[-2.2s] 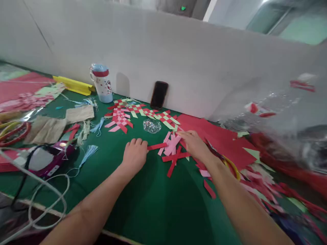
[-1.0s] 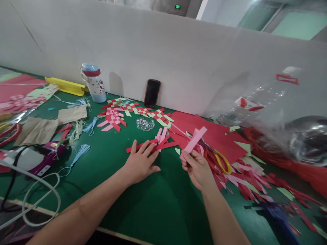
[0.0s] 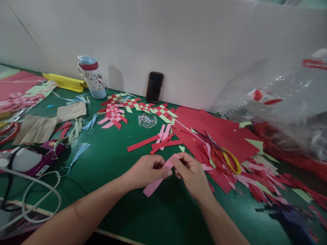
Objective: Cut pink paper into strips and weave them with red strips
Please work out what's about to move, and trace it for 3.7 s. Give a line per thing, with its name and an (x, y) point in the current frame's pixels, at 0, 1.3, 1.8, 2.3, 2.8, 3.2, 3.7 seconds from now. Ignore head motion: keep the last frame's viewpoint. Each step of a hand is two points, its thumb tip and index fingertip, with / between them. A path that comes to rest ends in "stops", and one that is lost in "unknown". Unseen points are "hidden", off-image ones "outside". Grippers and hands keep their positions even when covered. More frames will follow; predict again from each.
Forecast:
stacked wide pink paper strips: (161, 175) (172, 167) (183, 153) (177, 153) (170, 151) (168, 151) (160, 146)
left hand: (172, 171)/(164, 173) (170, 172)/(168, 176) (165, 157)/(162, 160) (158, 154)/(156, 159) (152, 144)/(151, 146) (151, 144)/(151, 147) (168, 154)/(165, 152)
right hand: (172, 157)/(173, 162) (191, 150)/(189, 152) (202, 147)/(202, 151) (195, 150)/(196, 152) (190, 153)/(190, 158) (185, 156)/(185, 159) (173, 157)/(174, 162)

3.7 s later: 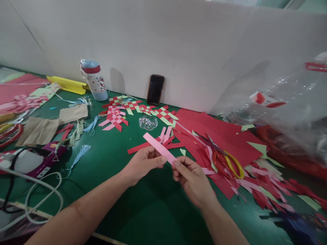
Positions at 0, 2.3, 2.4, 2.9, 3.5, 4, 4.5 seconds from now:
stacked wide pink paper strips: (161, 149) (150, 140) (151, 140) (153, 141) (158, 146) stops
scissors with red and yellow handles: (223, 157) (275, 182) (282, 188) (177, 163) (181, 162) stops
left hand: (169, 158)/(166, 155) (156, 142)/(154, 148) (156, 142)/(153, 147) (160, 145)/(156, 150) (168, 159)/(165, 154) (167, 156)/(163, 154) (166, 157)/(163, 154)
right hand: (174, 160)/(175, 165) (263, 183)/(268, 167) (253, 182)/(262, 163) (161, 165)/(170, 150) (162, 163)/(172, 151) stops

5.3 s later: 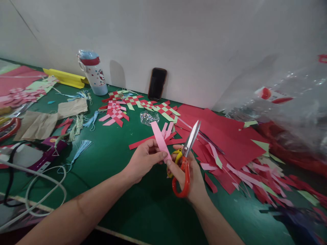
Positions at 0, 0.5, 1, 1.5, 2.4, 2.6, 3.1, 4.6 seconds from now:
stacked wide pink paper strips: (161, 143) (156, 145) (155, 148) (161, 145) (162, 144) (161, 143) (136, 122) (141, 126)
scissors with red and yellow handles: (184, 159) (182, 163) (180, 165) (186, 163) (189, 162) (187, 163) (178, 163) (178, 163)
left hand: (172, 154)/(166, 150) (153, 130)/(152, 136) (145, 126)/(142, 132) (173, 152)/(168, 152) (171, 151)/(167, 155) (171, 151)/(168, 156) (149, 130)/(148, 134) (153, 134)/(151, 139)
right hand: (166, 158)/(174, 148) (165, 164)/(171, 153) (163, 166)/(169, 153) (167, 162)/(175, 151) (170, 160)/(178, 149) (169, 161)/(177, 149) (169, 166)/(173, 148) (167, 165)/(173, 149)

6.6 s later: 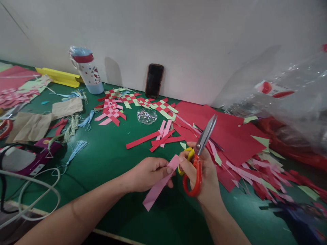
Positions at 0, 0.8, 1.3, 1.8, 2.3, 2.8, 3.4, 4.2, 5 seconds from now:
stacked wide pink paper strips: (161, 182) (158, 174) (155, 178) (152, 184) (168, 172) (160, 157) (165, 181) (159, 187) (169, 174)
left hand: (174, 169)/(171, 179) (168, 162)/(165, 173) (168, 162)/(166, 172) (170, 166)/(167, 175) (174, 167)/(171, 153) (164, 146)/(163, 156) (173, 175)/(165, 184) (171, 165)/(158, 175) (172, 171)/(166, 178)
right hand: (176, 159)/(188, 147) (195, 156)/(199, 142) (198, 163)/(203, 148) (176, 163)/(162, 162) (172, 160)/(169, 163) (161, 170)/(162, 175) (179, 156)/(177, 161) (172, 159)/(170, 164) (185, 152)/(184, 156)

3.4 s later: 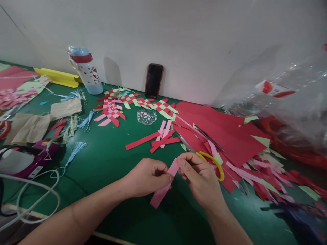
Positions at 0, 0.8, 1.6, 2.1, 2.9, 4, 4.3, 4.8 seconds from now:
stacked wide pink paper strips: (166, 183) (160, 189) (169, 175) (184, 166) (187, 164) (183, 170) (174, 151) (171, 157)
left hand: (173, 177)/(165, 185) (171, 166)/(158, 176) (172, 173)/(166, 179) (175, 180)/(169, 183) (171, 180)/(170, 183) (173, 199)/(188, 170) (174, 180)/(176, 150) (172, 179)/(177, 153)
right hand: (179, 158)/(178, 162) (172, 160)/(170, 165) (185, 153)/(184, 157) (205, 147)/(202, 149) (203, 147)/(202, 149) (199, 147)/(197, 146) (178, 157)/(175, 164) (169, 165)/(173, 175)

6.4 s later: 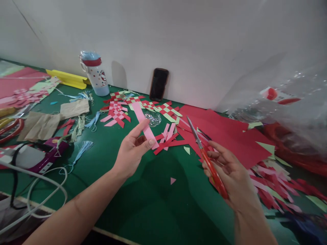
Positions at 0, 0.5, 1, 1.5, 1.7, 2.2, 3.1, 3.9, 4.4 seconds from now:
stacked wide pink paper strips: (145, 126) (137, 121) (139, 121) (140, 121) stops
scissors with red and yellow handles: (203, 154) (180, 165) (173, 170) stops
left hand: (155, 140)/(148, 120) (147, 133)/(139, 114) (150, 135)/(141, 115) (152, 137)/(143, 116) (152, 137)/(144, 116) stops
right hand: (205, 158)/(208, 143) (174, 178)/(175, 154) (166, 183)/(166, 161) (164, 183)/(164, 162) stops

